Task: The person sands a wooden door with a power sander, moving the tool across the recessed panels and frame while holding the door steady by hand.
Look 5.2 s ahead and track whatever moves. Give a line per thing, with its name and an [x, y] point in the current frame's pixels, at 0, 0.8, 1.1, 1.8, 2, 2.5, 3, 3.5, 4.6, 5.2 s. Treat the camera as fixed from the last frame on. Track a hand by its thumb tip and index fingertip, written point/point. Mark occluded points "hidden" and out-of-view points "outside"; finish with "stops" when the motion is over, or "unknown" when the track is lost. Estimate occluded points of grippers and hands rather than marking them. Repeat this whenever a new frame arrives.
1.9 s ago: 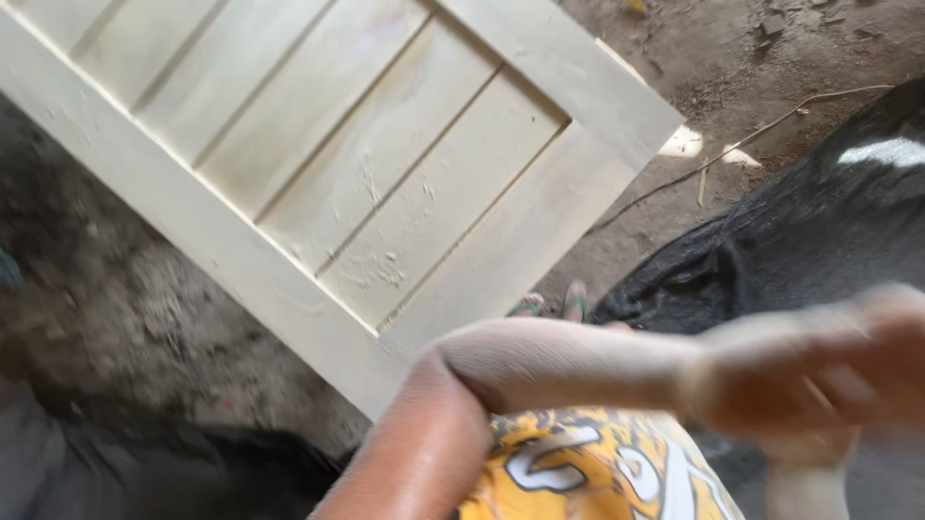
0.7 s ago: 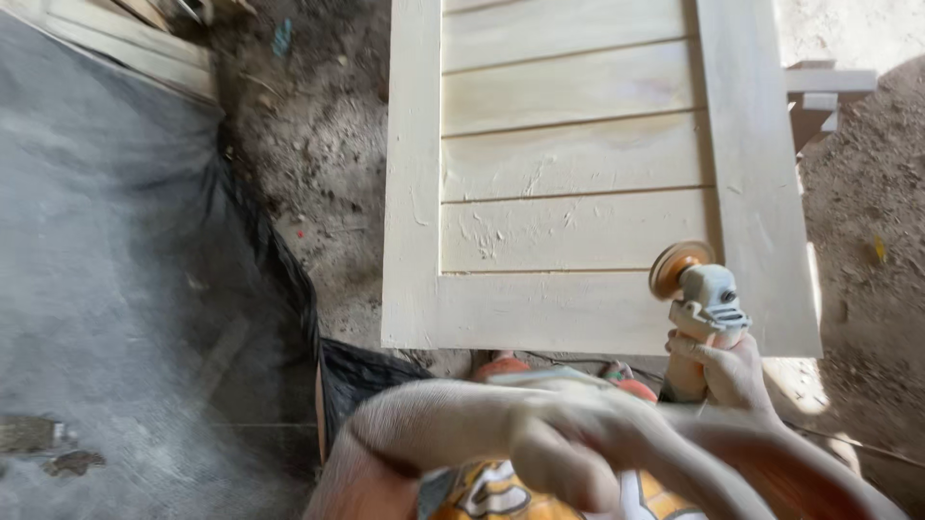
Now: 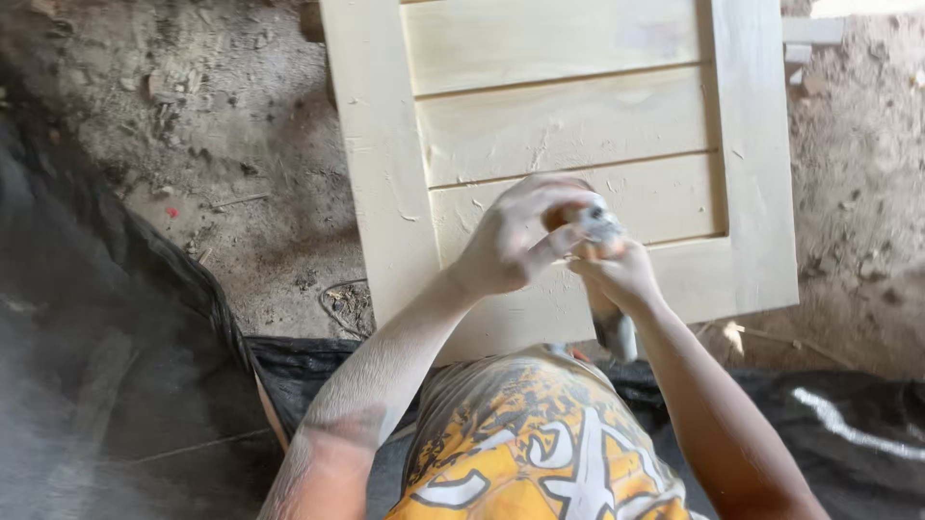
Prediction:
orange and grey power sander: [606, 260] [657, 192] [651, 200] [611, 198] [668, 199] [737, 194] [733, 155] [737, 191] [746, 166] [757, 218]
left hand: [583, 241]/[593, 207] [619, 247]/[653, 191] [614, 251]/[649, 190] [585, 263]/[603, 198] [634, 249]/[663, 193] [701, 229]/[740, 181] [702, 189]/[741, 137] [702, 228]/[740, 179] [725, 213]/[749, 158] [728, 274]/[759, 215]
right hand: [575, 260]/[583, 248] [632, 203]/[638, 206] [630, 204]/[631, 209] [584, 210]/[599, 211] [635, 205]/[649, 210] [702, 196]/[709, 208] [702, 155]/[710, 166] [708, 193]/[711, 204] [713, 170]/[721, 178] [719, 223]/[724, 226]

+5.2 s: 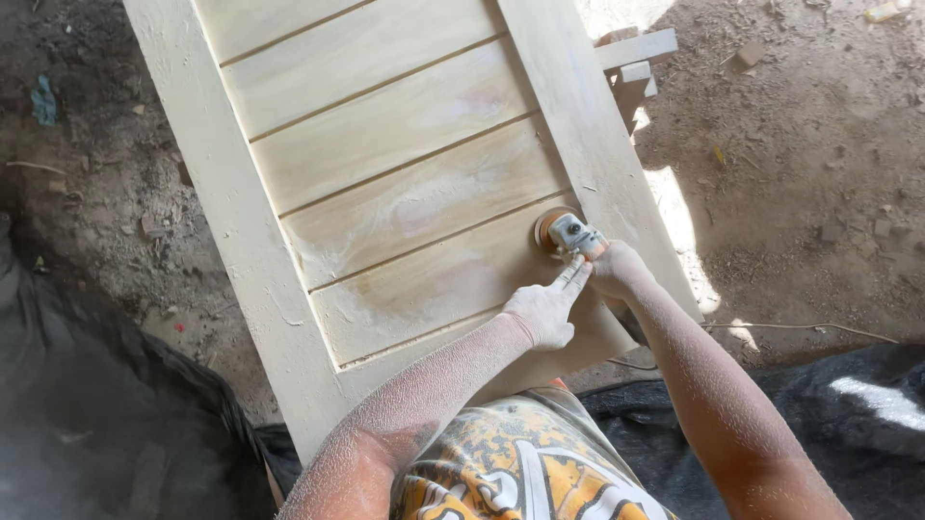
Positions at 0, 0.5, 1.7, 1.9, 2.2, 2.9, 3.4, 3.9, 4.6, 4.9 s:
orange and grey power sander: [596, 257] [556, 300] [489, 302] [525, 272] [559, 274] [356, 344] [307, 341] [311, 326] [430, 301] [495, 278]
left hand: [562, 327]/[582, 260] [517, 372]/[541, 311] [459, 373]/[467, 311] [496, 342]/[508, 282] [525, 329]/[542, 273] [312, 404]/[329, 346] [263, 392]/[280, 335] [265, 378]/[280, 321] [382, 356]/[402, 299] [449, 323]/[472, 273]
right hand: [573, 265]/[587, 263] [546, 307]/[560, 307] [480, 305]/[496, 298] [513, 281]/[535, 282] [544, 273]/[557, 280] [356, 347]/[368, 346] [311, 336]/[319, 339] [311, 323]/[328, 325] [423, 301]/[444, 306] [492, 273]/[505, 282]

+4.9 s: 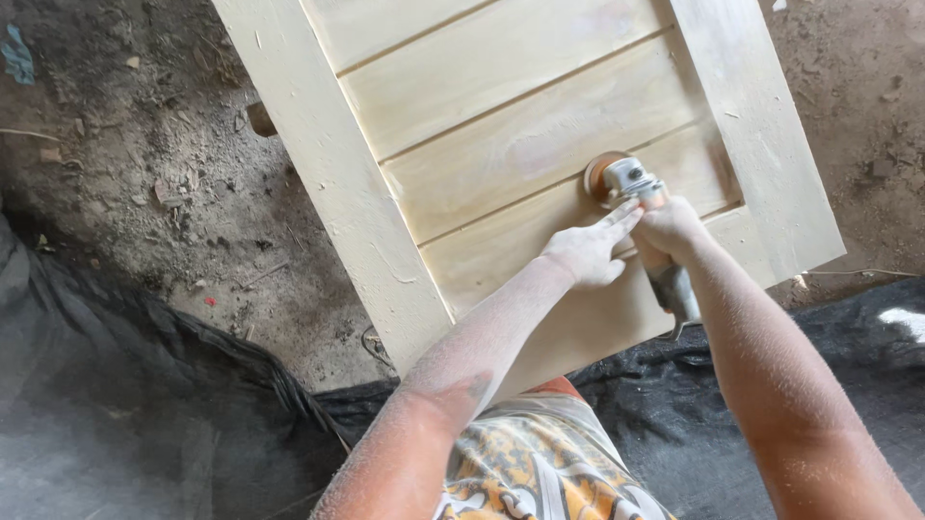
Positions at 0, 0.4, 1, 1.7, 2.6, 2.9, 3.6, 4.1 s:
orange and grey power sander: [649, 215] [626, 211] [475, 285] [592, 235] [576, 278] [474, 302] [478, 347] [535, 324]
left hand: [615, 265]/[636, 210] [597, 259]/[614, 202] [442, 344]/[448, 282] [548, 289]/[573, 231] [543, 332]/[561, 276] [443, 360]/[452, 300] [429, 400]/[451, 347] [433, 394]/[441, 351]
right hand: [631, 212]/[640, 223] [606, 207]/[618, 217] [468, 275]/[482, 281] [577, 236]/[589, 240] [574, 271]/[574, 279] [467, 296]/[472, 301] [473, 336]/[479, 338] [504, 327]/[520, 322]

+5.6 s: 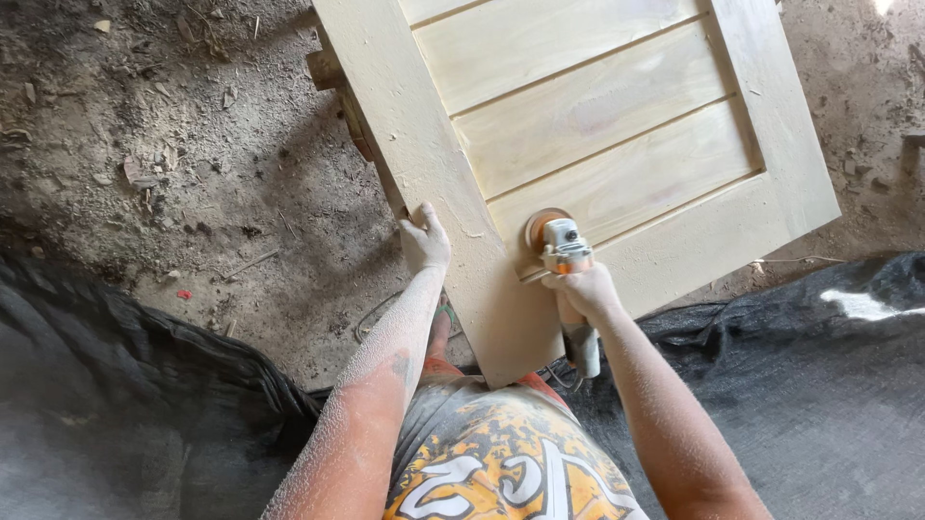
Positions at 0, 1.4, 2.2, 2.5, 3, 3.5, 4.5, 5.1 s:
orange and grey power sander: [571, 274] [536, 267] [609, 206] [660, 179] [741, 151] [766, 142] [665, 236] [660, 228]
left hand: [425, 204]/[407, 211] [427, 201]/[421, 215] [425, 203]/[416, 217] [427, 199]/[424, 221] [426, 200]/[421, 228] [429, 196]/[419, 224] [424, 193]/[403, 215] [429, 200]/[419, 225]
right hand: [549, 281]/[557, 274] [512, 270]/[520, 265] [586, 216]/[597, 210] [637, 190]/[646, 185] [718, 162]/[724, 155] [745, 154]/[750, 147] [648, 248]/[651, 232] [644, 251]/[648, 234]

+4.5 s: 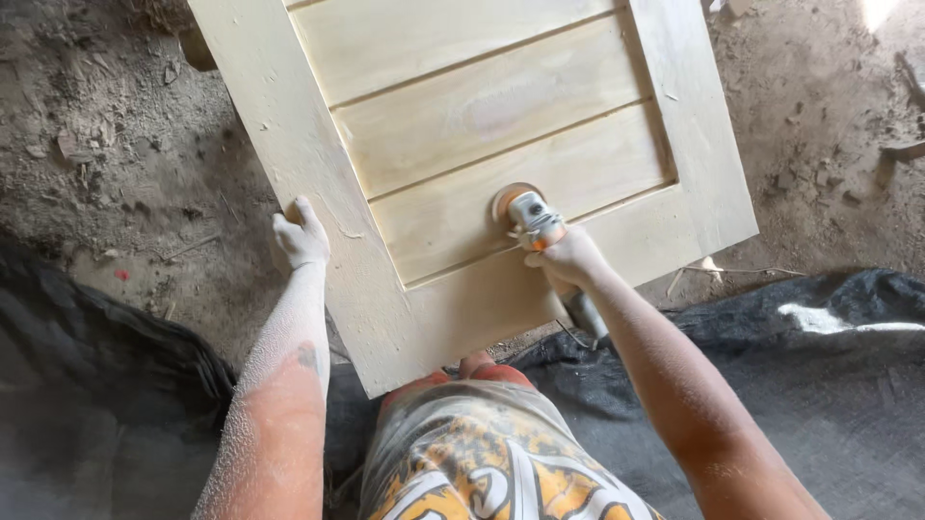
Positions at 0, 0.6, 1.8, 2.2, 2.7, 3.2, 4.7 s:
orange and grey power sander: [552, 247] [549, 238] [500, 230] [611, 192] [677, 171] [678, 143] [605, 222]
left hand: [300, 184]/[287, 206] [301, 193]/[300, 218] [303, 196]/[302, 220] [300, 194]/[304, 221] [317, 194]/[290, 219] [410, 293]/[363, 289] [616, 266]/[627, 213]
right hand: [531, 259]/[541, 241] [530, 261]/[540, 243] [484, 250]/[496, 237] [587, 211]/[596, 200] [656, 185]/[662, 177] [657, 157]/[663, 148] [587, 237]/[578, 221]

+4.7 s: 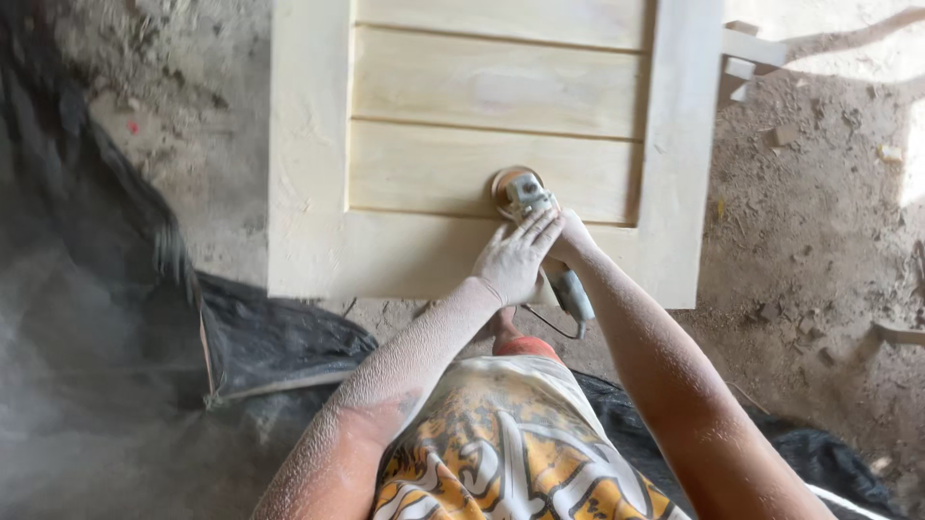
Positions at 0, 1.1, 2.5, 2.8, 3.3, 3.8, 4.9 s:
orange and grey power sander: [546, 228] [647, 190] [626, 230] [627, 188] [624, 235] [562, 231] [630, 223]
left hand: [532, 263]/[557, 213] [653, 235]/[686, 179] [612, 247]/[658, 215] [626, 206]/[667, 168] [611, 256]/[656, 221] [549, 264]/[588, 220] [621, 247]/[660, 203]
right hand: [532, 244]/[531, 228] [610, 207]/[613, 179] [598, 221]/[604, 221] [601, 181]/[606, 187] [599, 229]/[601, 233] [541, 230]/[545, 230] [602, 220]/[608, 220]

